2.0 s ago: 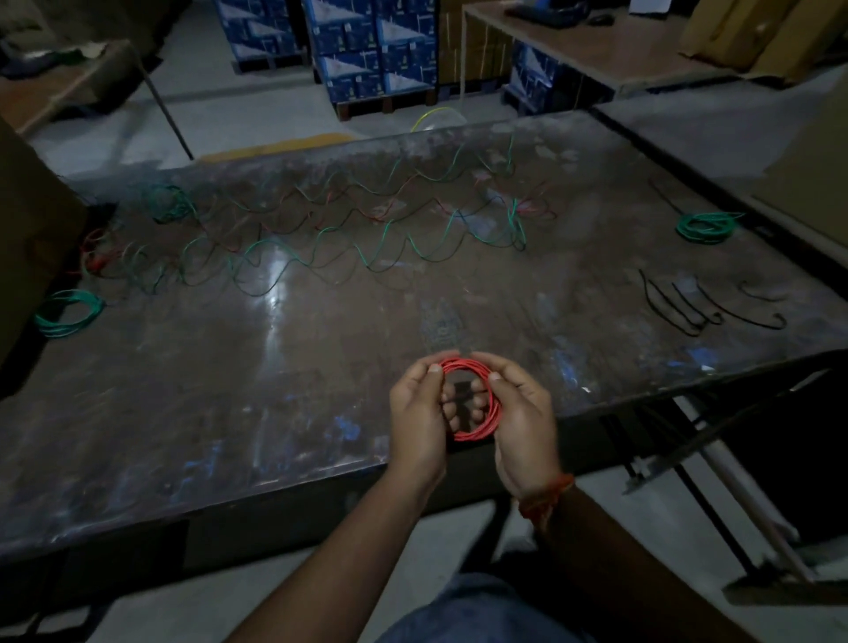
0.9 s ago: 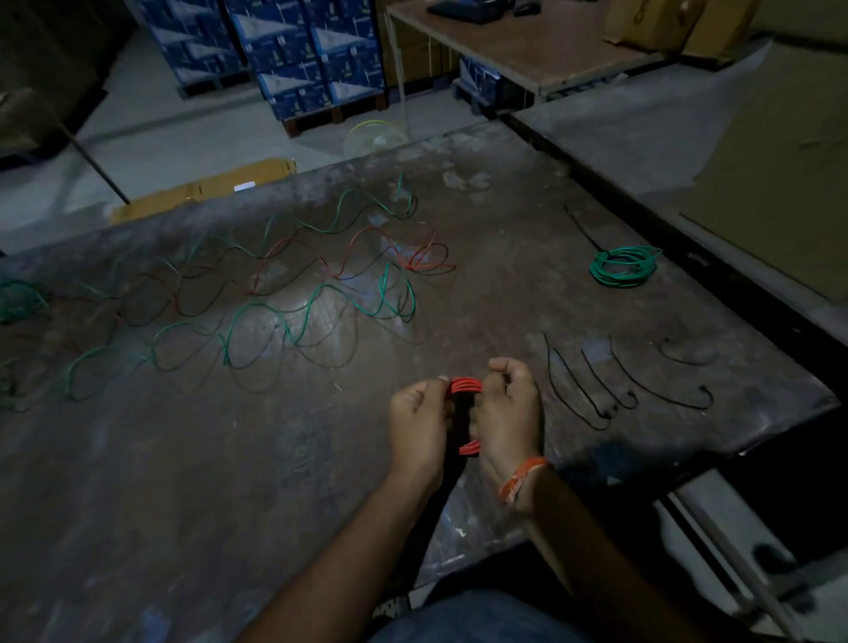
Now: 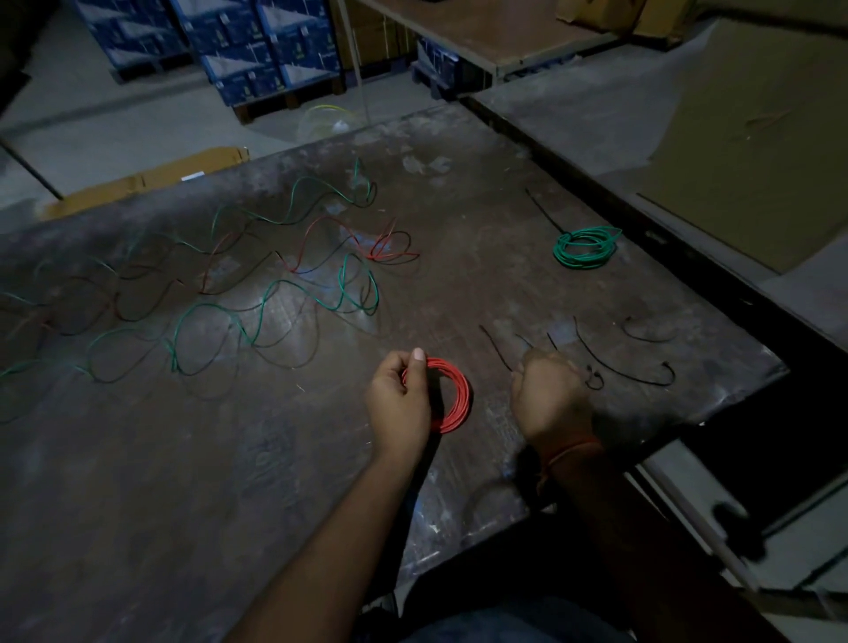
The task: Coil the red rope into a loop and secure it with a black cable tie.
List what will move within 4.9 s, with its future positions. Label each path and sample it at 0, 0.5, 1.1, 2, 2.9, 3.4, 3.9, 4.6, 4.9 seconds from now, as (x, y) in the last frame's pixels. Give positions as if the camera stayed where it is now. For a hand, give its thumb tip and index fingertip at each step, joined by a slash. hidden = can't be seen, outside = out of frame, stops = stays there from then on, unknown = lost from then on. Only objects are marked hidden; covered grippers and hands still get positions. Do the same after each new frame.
black cable tie: (507, 365) (507, 331) (457, 388) (448, 393) (435, 402) (452, 392) (444, 381) (435, 360) (433, 359)
left hand: (416, 351)/(427, 375) (409, 350)/(420, 378) (406, 351)/(420, 376) (418, 370)/(426, 374) (410, 358)/(421, 360) (415, 352)/(423, 378) (417, 356)/(428, 367) (427, 360)/(428, 386) (427, 362)/(429, 386)
right hand: (521, 363)/(525, 362) (501, 337)/(491, 352) (452, 402)/(450, 398) (450, 398)/(444, 394) (440, 411)/(436, 411) (463, 393)/(456, 391) (462, 393)/(444, 375) (454, 355)/(452, 357) (443, 355)/(447, 358)

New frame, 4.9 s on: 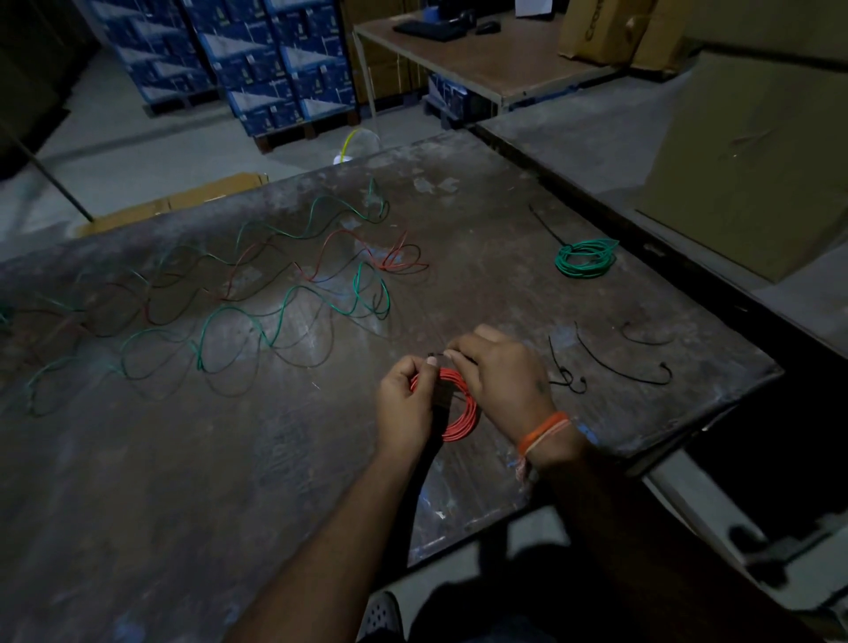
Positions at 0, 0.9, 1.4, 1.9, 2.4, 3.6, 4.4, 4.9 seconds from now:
red rope: (448, 404) (447, 405) (451, 408) (452, 413) (455, 410) (457, 410) (453, 405) (463, 413)
black cable tie: (440, 355) (438, 356) (440, 356) (442, 361) (444, 360) (436, 327) (432, 313) (440, 308)
left hand: (434, 359)/(435, 382) (434, 358)/(440, 379) (435, 361)/(438, 386) (439, 363)/(450, 373) (439, 363)/(449, 378) (439, 362)/(446, 380) (442, 354)/(442, 385) (441, 351)/(452, 375)
right hand: (449, 350)/(453, 354) (448, 350)/(452, 355) (445, 347)/(450, 350) (449, 356)/(452, 358) (430, 343)/(442, 359) (423, 331)/(431, 337) (430, 329)/(438, 338) (438, 314)/(440, 319)

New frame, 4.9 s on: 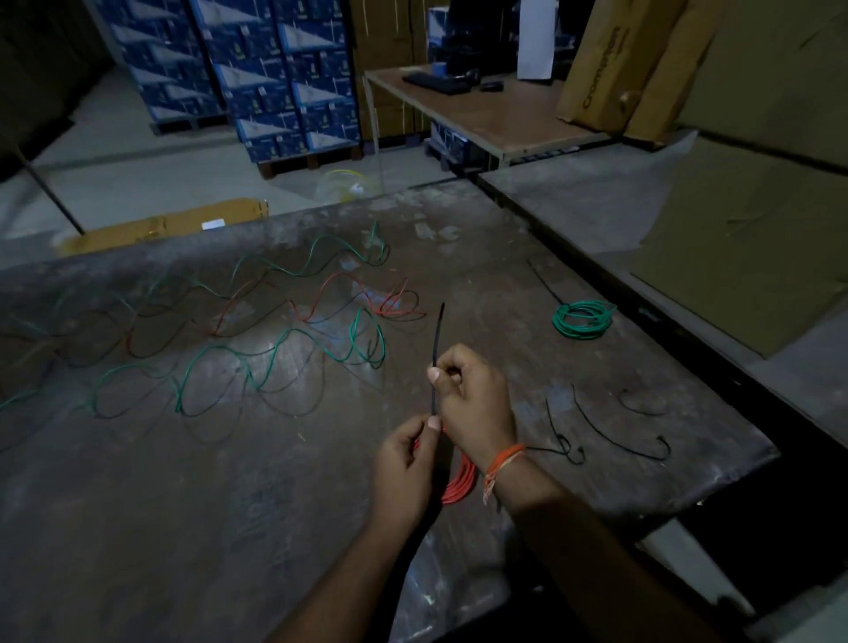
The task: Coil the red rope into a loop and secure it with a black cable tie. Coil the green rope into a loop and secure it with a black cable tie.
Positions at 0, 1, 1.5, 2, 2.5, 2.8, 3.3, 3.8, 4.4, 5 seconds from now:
red rope: (454, 475) (530, 342) (519, 334) (532, 333) stops
black cable tie: (436, 361) (500, 301) (516, 293) stops
green rope: (236, 361) (236, 361) (236, 361) (236, 361) (75, 408) (37, 420) (49, 494) outside outside outside
left hand: (438, 414)/(447, 439) (519, 308)/(518, 315) (486, 303)/(477, 297) (221, 345)/(215, 337) (10, 409)/outside (12, 421)/(22, 433) (95, 513)/(94, 531) outside outside outside
right hand: (437, 373)/(439, 379) (549, 326)/(545, 327) (527, 321)/(531, 314) (344, 329)/(370, 283) (289, 375)/(279, 359) (274, 378)/(265, 360) (299, 438)/(273, 425) (384, 523)/(344, 499) (270, 538)/(237, 515) (217, 553)/(162, 546)

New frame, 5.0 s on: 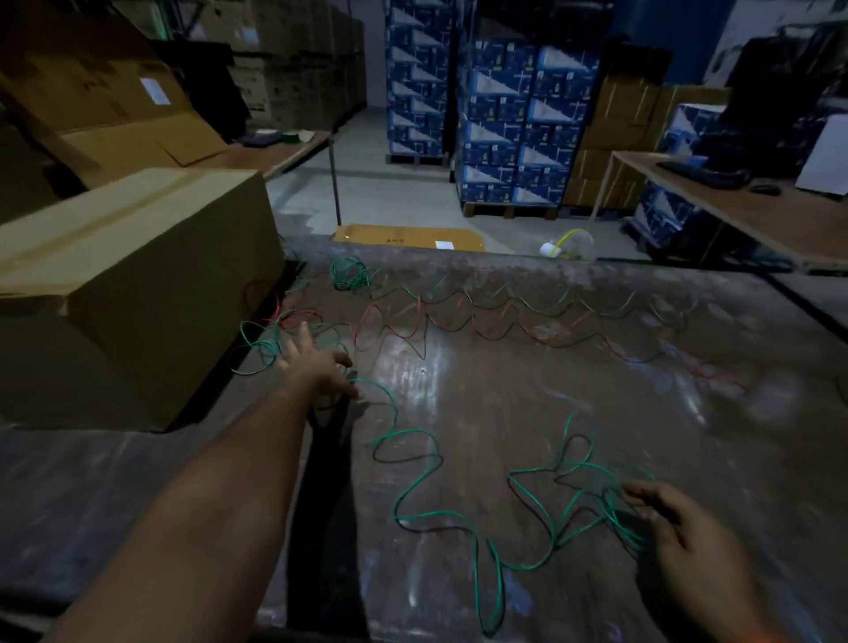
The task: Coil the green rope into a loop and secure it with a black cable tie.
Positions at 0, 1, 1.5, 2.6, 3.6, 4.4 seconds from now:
green rope: (444, 497) outside outside outside outside (677, 589)
left hand: (359, 396)/(348, 368) outside outside outside outside outside
right hand: (650, 519)/(622, 493) outside outside outside outside outside

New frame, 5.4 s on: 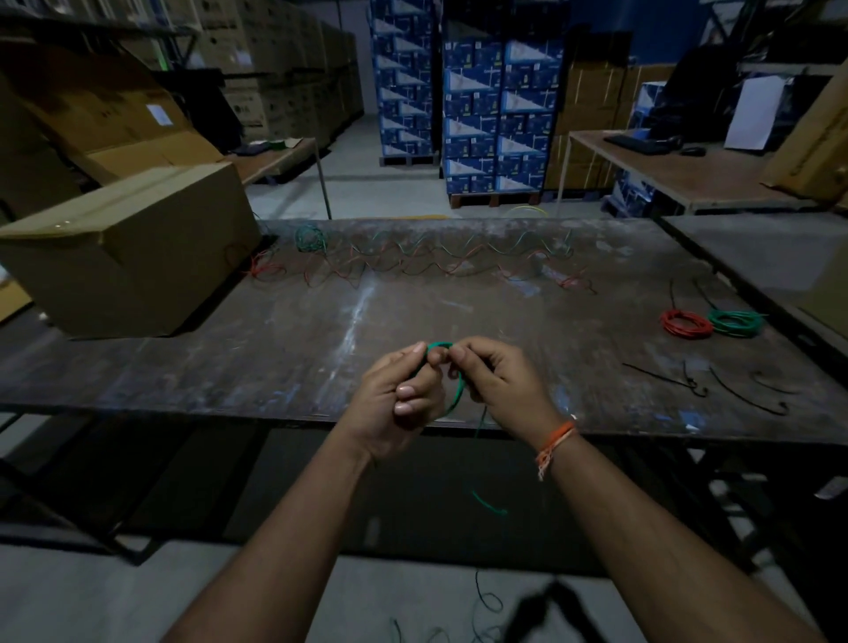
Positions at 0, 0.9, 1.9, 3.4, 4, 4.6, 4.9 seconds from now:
green rope: (453, 378) (435, 382) (376, 340) (364, 396) (420, 451) (489, 472) (472, 459)
left hand: (427, 346)/(437, 361) (423, 354)/(434, 373) (337, 317)/(337, 323) (332, 376)/(335, 396) (398, 431)/(413, 463) (478, 442)/(491, 472) (463, 437)/(472, 468)
right hand: (451, 347)/(441, 365) (436, 353)/(433, 347) (450, 413)/(450, 407) (434, 441)/(432, 445) (547, 504)/(549, 528) (515, 517)/(485, 477) (520, 430)/(519, 430)

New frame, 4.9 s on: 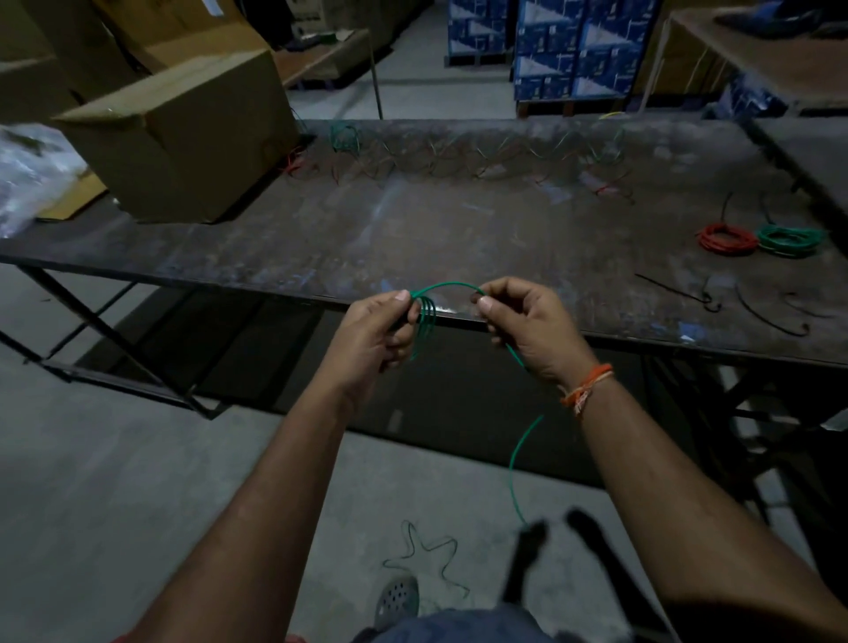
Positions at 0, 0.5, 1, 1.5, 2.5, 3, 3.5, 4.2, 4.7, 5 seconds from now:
green rope: (423, 318) (400, 271) (399, 277) (423, 275) (426, 282) (408, 281) (373, 283) (408, 285) (416, 288) (397, 259)
left hand: (410, 294)/(413, 320) (367, 242)/(373, 246) (391, 241)/(412, 244) (409, 255)/(425, 278) (406, 259)/(418, 280) (383, 253)/(380, 257) (363, 252)/(371, 253) (392, 257)/(400, 275) (402, 245)/(400, 274) (370, 235)/(364, 244)
right hand: (479, 303)/(475, 301) (449, 320)/(448, 332) (424, 285)/(417, 275) (428, 245)/(429, 237) (436, 288)/(434, 291) (427, 311)/(426, 328) (444, 313)/(436, 309) (417, 260)/(417, 259) (422, 251)/(428, 283) (420, 271)/(420, 290)

